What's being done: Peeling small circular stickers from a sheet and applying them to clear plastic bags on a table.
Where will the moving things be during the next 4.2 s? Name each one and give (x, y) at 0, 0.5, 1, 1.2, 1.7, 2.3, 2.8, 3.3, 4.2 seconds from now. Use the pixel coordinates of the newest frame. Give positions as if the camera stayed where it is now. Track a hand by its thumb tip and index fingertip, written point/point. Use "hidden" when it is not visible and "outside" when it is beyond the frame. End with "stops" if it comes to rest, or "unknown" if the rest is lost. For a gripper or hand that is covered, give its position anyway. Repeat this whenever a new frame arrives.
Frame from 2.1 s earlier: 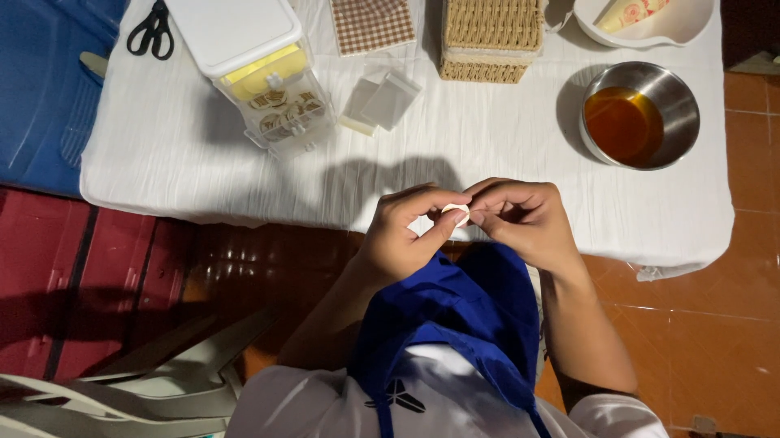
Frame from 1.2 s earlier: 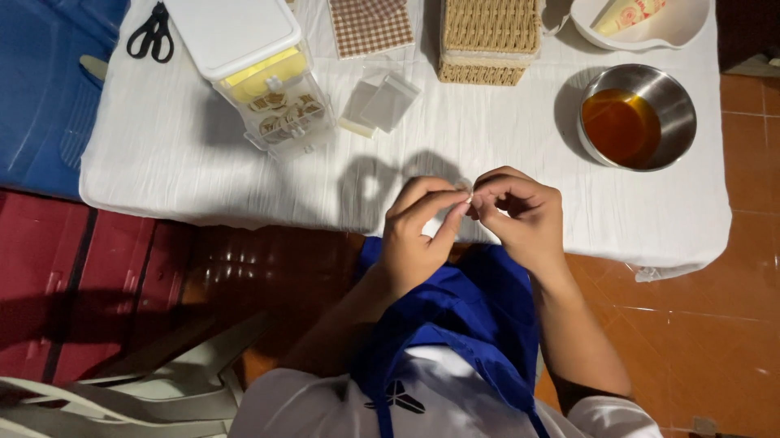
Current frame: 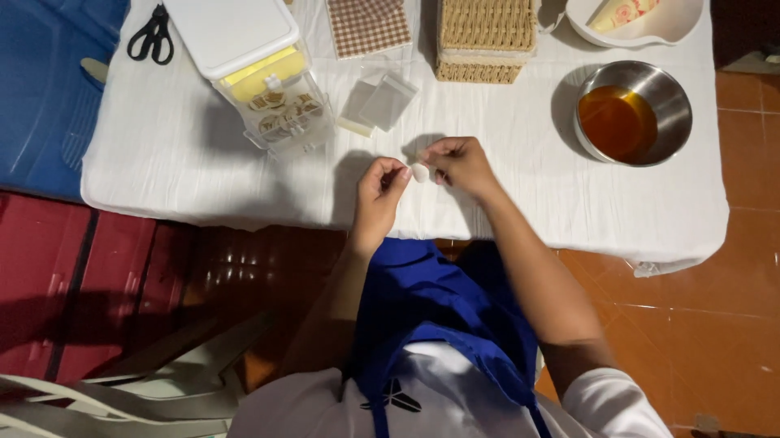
round white and gold sticker: (420, 173) (464, 154) (466, 176) (464, 175) (461, 177) (463, 178) (461, 179) (420, 174) (338, 164)
small clear plastic bag: hidden (458, 187) (459, 167) (458, 168) (458, 169) (459, 169) (459, 169) (453, 211) (337, 159)
left hand: (406, 166)/(405, 170) (437, 170)/(431, 169) (476, 225)/(458, 183) (475, 225)/(458, 183) (476, 226)/(455, 184) (477, 223)/(457, 188) (472, 228)/(458, 188) (440, 216)/(441, 202) (329, 154)/(340, 173)
right hand: (427, 157)/(426, 160) (472, 161)/(471, 161) (472, 179)/(477, 183) (474, 177)/(479, 181) (472, 178)/(476, 183) (477, 170)/(481, 175) (470, 205)/(469, 170) (451, 228)/(462, 183) (438, 185)/(430, 164)

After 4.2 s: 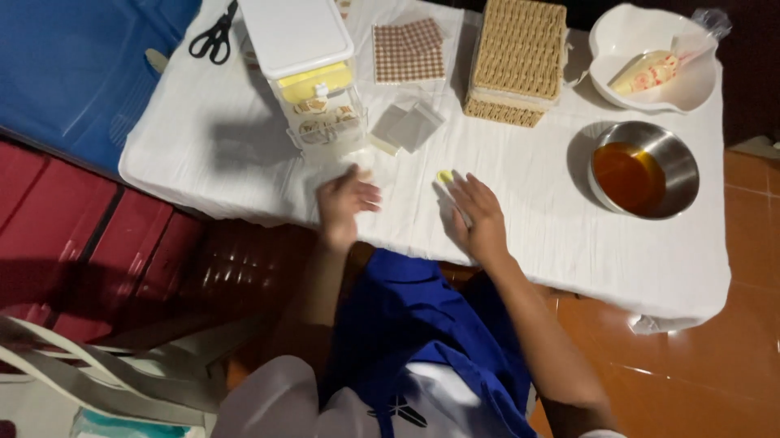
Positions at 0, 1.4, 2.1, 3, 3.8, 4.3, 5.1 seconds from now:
round yellow sticker backing: (444, 178) hidden (320, 70) hidden hidden hidden hidden
small clear plastic bag: hidden hidden hidden hidden (407, 124) (451, 186) (476, 200)
left hand: (357, 163)/(364, 182) (330, 185)/(329, 182) (298, 103)/(288, 85) (287, 93)/(285, 94) (363, 190)/(368, 190) (438, 203)/(431, 194) (404, 132)/(393, 122)
right hand: (453, 207)/(449, 186) (426, 246)/(414, 241) (312, 61)/(311, 49) (406, 59)/(392, 54) (419, 137)/(411, 132) (475, 201)/(466, 196) (491, 199)/(503, 188)

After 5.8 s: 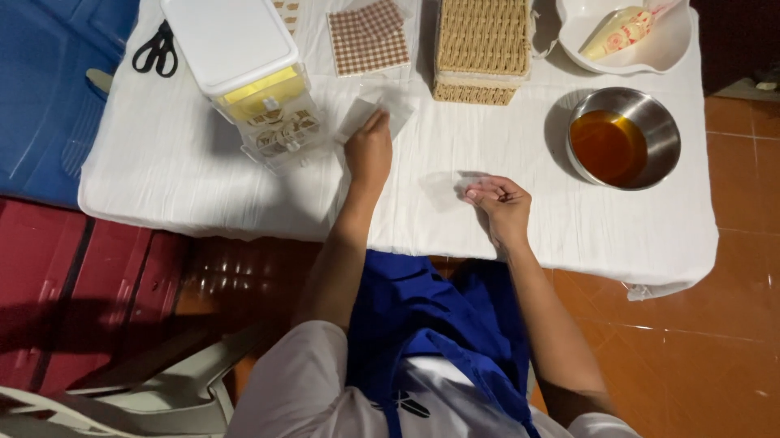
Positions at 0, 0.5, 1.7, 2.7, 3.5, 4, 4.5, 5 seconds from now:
round white and gold sticker: hidden hidden hidden hidden (363, 127) (417, 218) (449, 222) (456, 229)
clear plastic sticker drawer: (273, 117) (273, 117) (277, 124) (284, 143) (273, 125) stops
left hand: (386, 123)/(387, 115) (387, 151)/(387, 126) (262, 158)/(257, 128) (289, 183)/(298, 181) (279, 173)/(281, 160) (417, 220)/(419, 216) (448, 227)/(451, 219) (449, 229)/(457, 220)
right hand: (468, 191)/(480, 180) (473, 189)/(478, 176) (455, 202)/(447, 182) (330, 146)/(331, 144) (369, 120)/(370, 124) (422, 213)/(426, 207) (451, 227)/(451, 225) (455, 237)/(455, 239)

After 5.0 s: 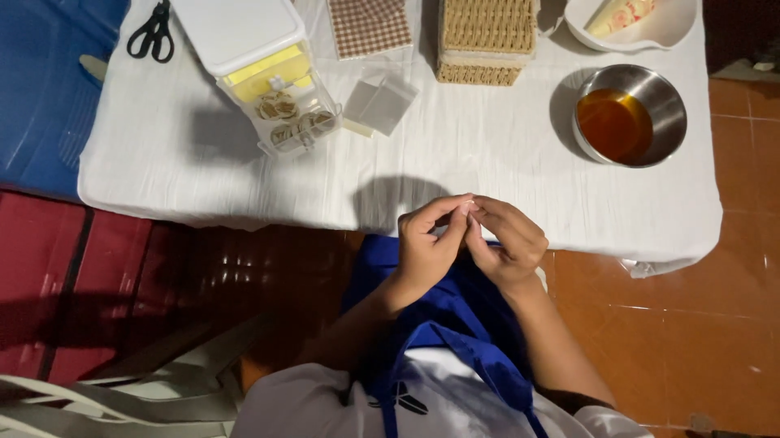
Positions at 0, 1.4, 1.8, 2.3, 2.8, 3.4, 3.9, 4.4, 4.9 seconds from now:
round white and gold sticker: (470, 204) (478, 227) (480, 227) (479, 230) (482, 200) (450, 194) (471, 227) (467, 185) (459, 185)
round yellow sticker backing: hidden hidden hidden hidden hidden (470, 194) (447, 188) (442, 206) (452, 212)
left hand: (463, 205)/(472, 194) (483, 224)/(490, 215) (486, 224)/(491, 217) (487, 225)/(492, 218) (483, 207)/(477, 200) (439, 192)/(442, 194) (465, 217)/(451, 189) (441, 208)/(444, 209) (459, 223)/(451, 224)
right hand: (469, 212)/(470, 214) (485, 232)/(489, 230) (487, 232)/(488, 230) (486, 234)/(487, 234) (490, 210)/(486, 206) (479, 200)/(474, 199) (466, 222)/(461, 225) (478, 186)/(479, 183) (460, 186)/(466, 192)

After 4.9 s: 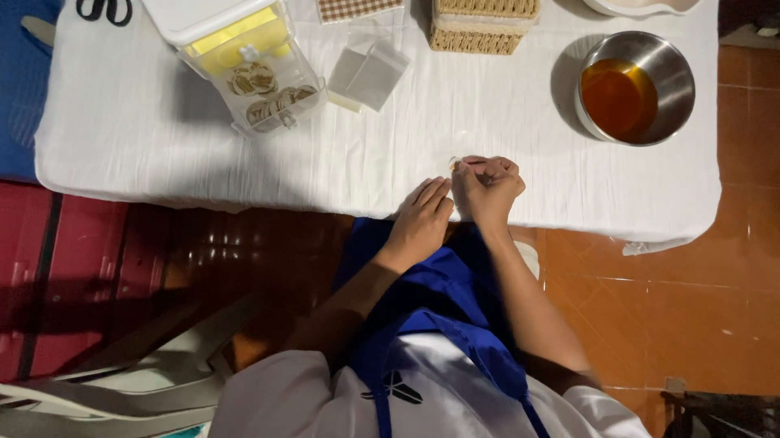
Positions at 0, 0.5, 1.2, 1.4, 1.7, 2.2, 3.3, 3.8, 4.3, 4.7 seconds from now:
round white and gold sticker: (455, 164) (453, 164) (454, 168) (454, 171) (451, 175) (457, 168) (455, 169) (456, 173) (437, 217) (418, 198)
round yellow sticker backing: (447, 194) (457, 202) (457, 203) (457, 203) (457, 204) (298, 141) hidden hidden hidden hidden
small clear plastic bag: (453, 161) (454, 159) (456, 161) (455, 163) (455, 165) (456, 164) (456, 167) (454, 168) (436, 212) (415, 196)
left hand: (455, 206)/(446, 207) (451, 205)/(447, 206) (448, 209)/(450, 206) (446, 209)/(448, 209) (451, 210)/(448, 208) (295, 149)/(294, 146) (170, 76)/(192, 74) (275, 103)/(283, 100) (432, 217)/(433, 227) (405, 196)/(407, 195)
right hand: (455, 165)/(462, 171) (457, 165)/(461, 173) (462, 197)/(450, 168) (468, 197)/(458, 165) (460, 200)/(450, 165) (459, 200)/(450, 165) (482, 190)/(498, 151) (442, 221)/(453, 171) (438, 228)/(434, 225) (434, 207)/(427, 208)

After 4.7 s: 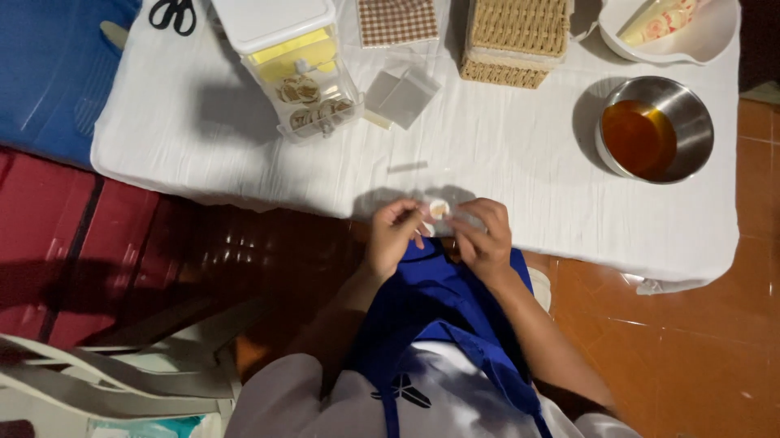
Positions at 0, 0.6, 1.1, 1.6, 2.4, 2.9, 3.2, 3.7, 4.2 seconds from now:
round white and gold sticker: (439, 211) (340, 146) (322, 136) hidden hidden hidden hidden hidden hidden
small clear plastic bag: (436, 209) (342, 149) (322, 137) (322, 141) hidden hidden hidden hidden hidden
small clear plastic bag: hidden hidden (408, 95) (408, 96) (476, 159) (469, 195) (491, 204) (485, 208) (480, 179)
left hand: (427, 208)/(428, 208) (331, 150)/(335, 155) (316, 136)/(325, 144) (327, 148)/(314, 151) (301, 117)/(301, 115) (448, 200)/(440, 184) (475, 202)/(474, 192) (479, 197)/(480, 192) (330, 126)/(320, 93)
right hand: (455, 220)/(448, 220) (374, 166)/(366, 158) (392, 132)/(401, 102) (404, 121)/(399, 113) (488, 187)/(483, 179) (488, 224)/(483, 216) (495, 214)/(525, 182) (484, 201)/(491, 195) (484, 176)/(492, 168)

